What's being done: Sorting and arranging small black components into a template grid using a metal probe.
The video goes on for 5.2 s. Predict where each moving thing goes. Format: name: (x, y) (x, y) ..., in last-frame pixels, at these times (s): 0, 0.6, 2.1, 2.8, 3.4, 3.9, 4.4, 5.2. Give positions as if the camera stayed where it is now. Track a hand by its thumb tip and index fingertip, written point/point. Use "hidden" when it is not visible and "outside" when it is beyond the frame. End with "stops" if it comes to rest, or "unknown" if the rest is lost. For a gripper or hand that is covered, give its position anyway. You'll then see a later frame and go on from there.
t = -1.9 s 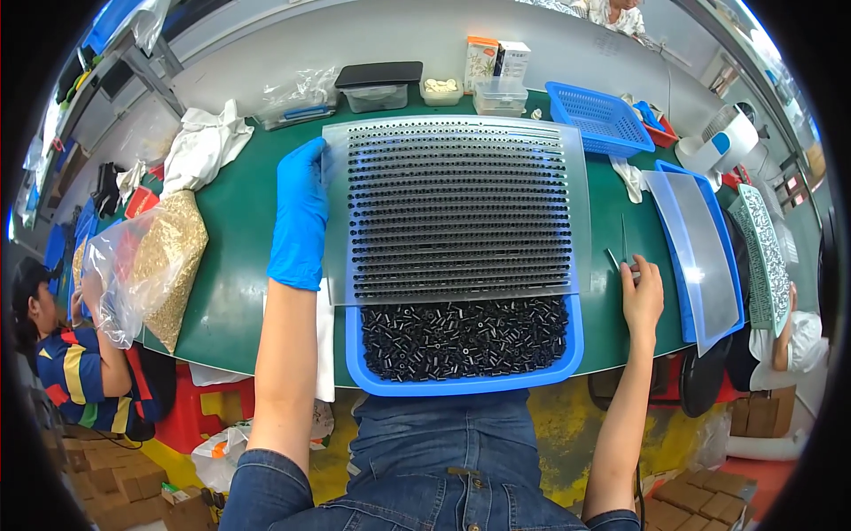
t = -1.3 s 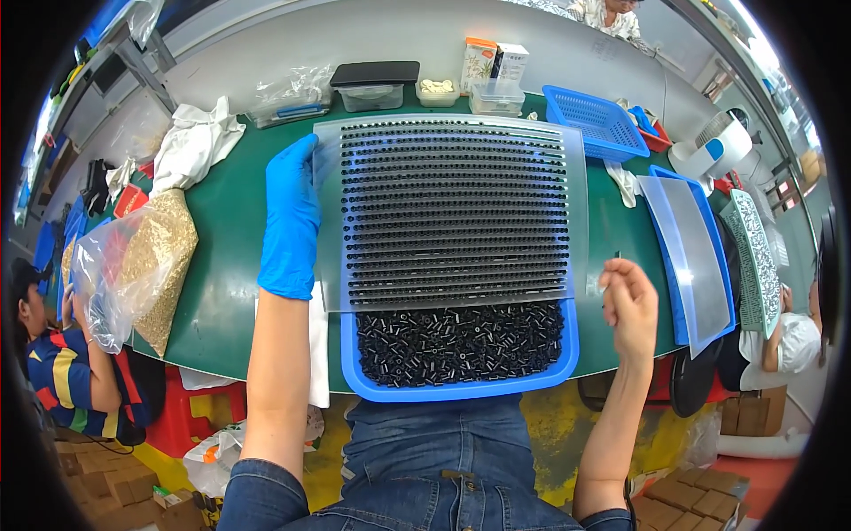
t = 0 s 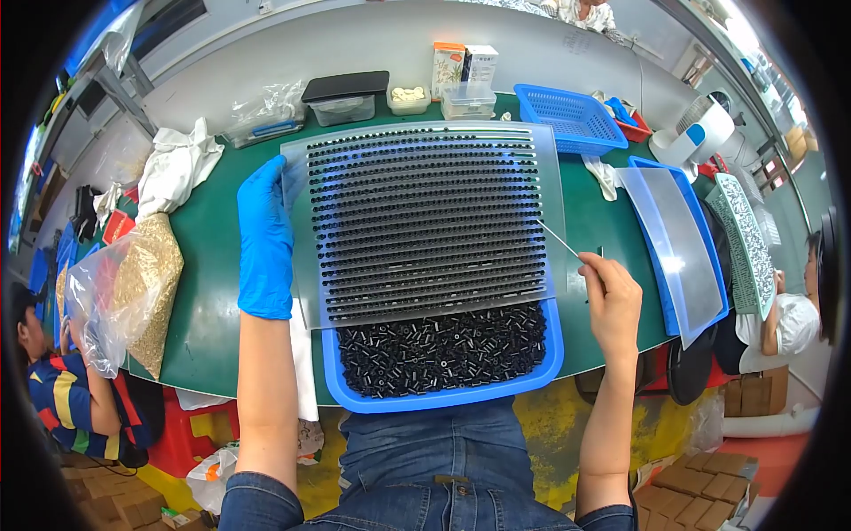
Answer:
thin metal probe: (572, 251) (521, 252) (460, 282) (438, 278) (558, 272) (430, 292) (465, 284) (489, 282)
right hand: (588, 268)/(584, 256) (547, 267)/(541, 256) (486, 297)/(481, 285) (468, 293)/(463, 280) (575, 290)/(570, 279) (459, 306)/(451, 292) (488, 301)/(483, 288) (513, 297)/(508, 285)

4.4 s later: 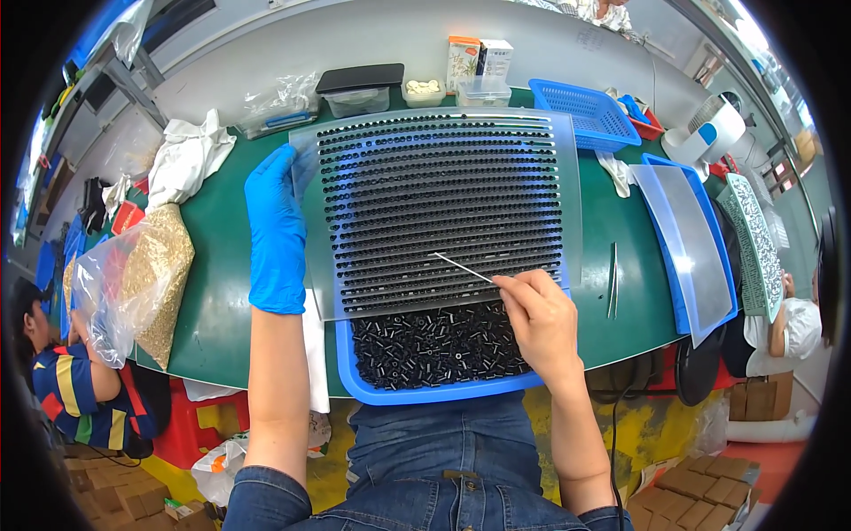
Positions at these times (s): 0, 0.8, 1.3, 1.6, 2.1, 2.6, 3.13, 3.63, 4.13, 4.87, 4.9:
slotted template grid with black components: (440, 211) (439, 210) (435, 207) (421, 208) (440, 210) (446, 203) (442, 201) (447, 208) (444, 206) (448, 113) (448, 116)
thin metal probe: (480, 275) (504, 273) (636, 266) (627, 282) stops
translucent plastic cover sheet: (686, 248) (686, 248) (686, 248) (686, 248) (687, 244) (688, 269) (671, 198) (457, 208) (442, 207) (450, 115) (450, 117)
left hand: (287, 146)/(297, 138) (283, 147)/(291, 140) (276, 148)/(288, 139) (265, 153)/(278, 142) (282, 150)/(298, 140) (291, 147)/(306, 135) (297, 148)/(314, 135) (300, 147)/(311, 138) (303, 145)/(303, 138) (287, 87)/(288, 71) (290, 90)/(288, 73)
right hand: (502, 292)/(497, 279) (527, 289)/(522, 277) (637, 282)/(639, 276) (640, 293)/(641, 289) (705, 323)/(696, 323) (698, 350)/(693, 338) (711, 327)/(708, 298) (601, 240)/(594, 220) (575, 224)/(583, 204) (563, 154)/(560, 150) (563, 156)/(560, 153)

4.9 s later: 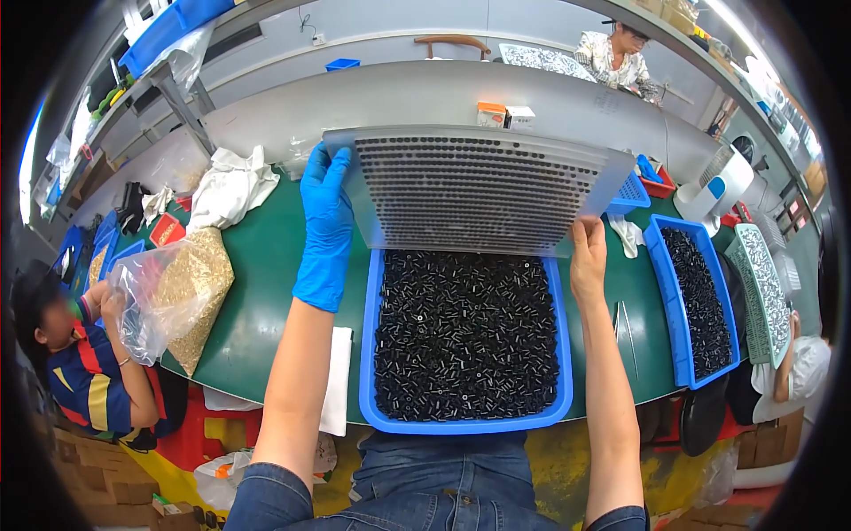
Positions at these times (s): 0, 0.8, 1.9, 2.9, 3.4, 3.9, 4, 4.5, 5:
slotted template grid with black components: (473, 189) (472, 313) (468, 318) (471, 320) (472, 310) (477, 301) stops
translucent plastic cover sheet: (475, 192) (480, 322) (468, 322) (468, 322) (471, 309) (476, 302) stops
left hand: (340, 153)/(338, 135) (360, 324)/(382, 300) (366, 253)/(372, 238) (367, 254)/(373, 255) (345, 240)/(358, 229) (330, 240)/(341, 216) stops
right hand: (574, 224)/(572, 221) (568, 301)/(564, 284) (570, 277)/(564, 270) (571, 268)/(563, 278) (596, 263)/(586, 261) (625, 274)/(619, 257) stops

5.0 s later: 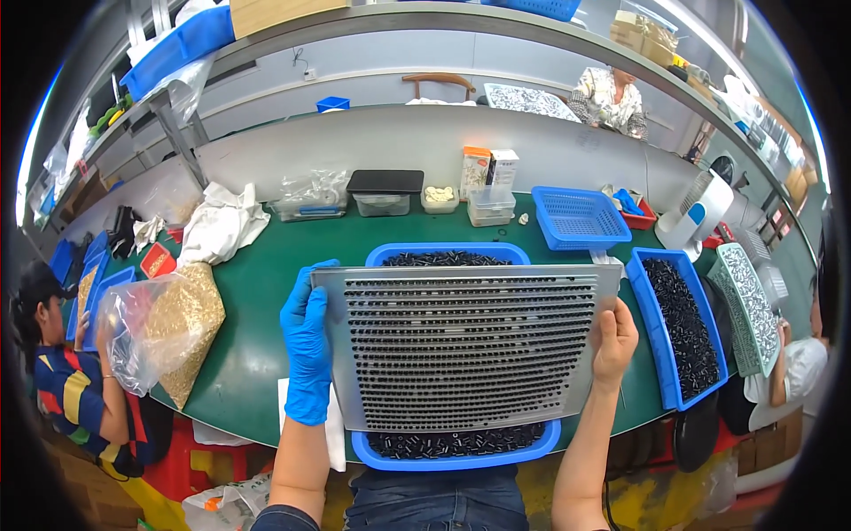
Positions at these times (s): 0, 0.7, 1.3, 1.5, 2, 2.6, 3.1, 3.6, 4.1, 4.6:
left hand: (322, 288)/(327, 262) (315, 288)/(318, 261) (332, 272)/(331, 246) (334, 276)/(335, 255) (339, 283)/(354, 276) (338, 287)/(355, 282) (341, 285)/(362, 280) (339, 286)/(360, 279) (333, 288)/(355, 278) (324, 287)/(347, 276)
right hand: (606, 311)/(598, 294) (601, 312)/(594, 294) (592, 301)/(585, 290) (581, 299)/(574, 291) (579, 304)/(571, 300) (581, 309)/(575, 301) (584, 310)/(577, 302) (581, 309)/(573, 301) (574, 310)/(565, 304) (570, 310)/(562, 301)

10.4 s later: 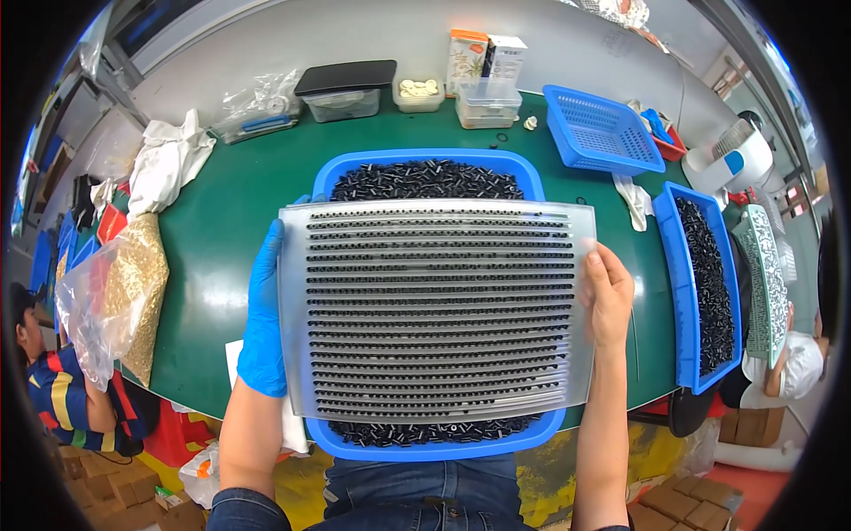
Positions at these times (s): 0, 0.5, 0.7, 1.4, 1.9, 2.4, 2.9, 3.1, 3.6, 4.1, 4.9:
thin metal probe: (636, 345) (636, 345) (636, 345) (636, 345) (636, 345) (644, 325) (647, 305) (641, 307) (568, 291) (558, 278) (539, 332)
left hand: (274, 219)/(308, 197) (274, 219)/(306, 200) (276, 219)/(307, 202) (281, 221)/(313, 202) (284, 229)/(316, 212) (289, 227)/(319, 213) (286, 230)/(313, 211) (292, 226)/(320, 207) (290, 226)/(318, 211) (288, 228)/(318, 211) (293, 225)/(325, 211)
right hand: (591, 253)/(580, 237) (588, 252)/(577, 239) (589, 252)/(578, 239) (592, 251)/(581, 238) (590, 248)/(584, 236) (644, 334)/(652, 314) (650, 312)/(649, 288) (635, 319)/(633, 267) (525, 277)/(510, 281) (516, 262)/(507, 270) (515, 305)/(505, 303)

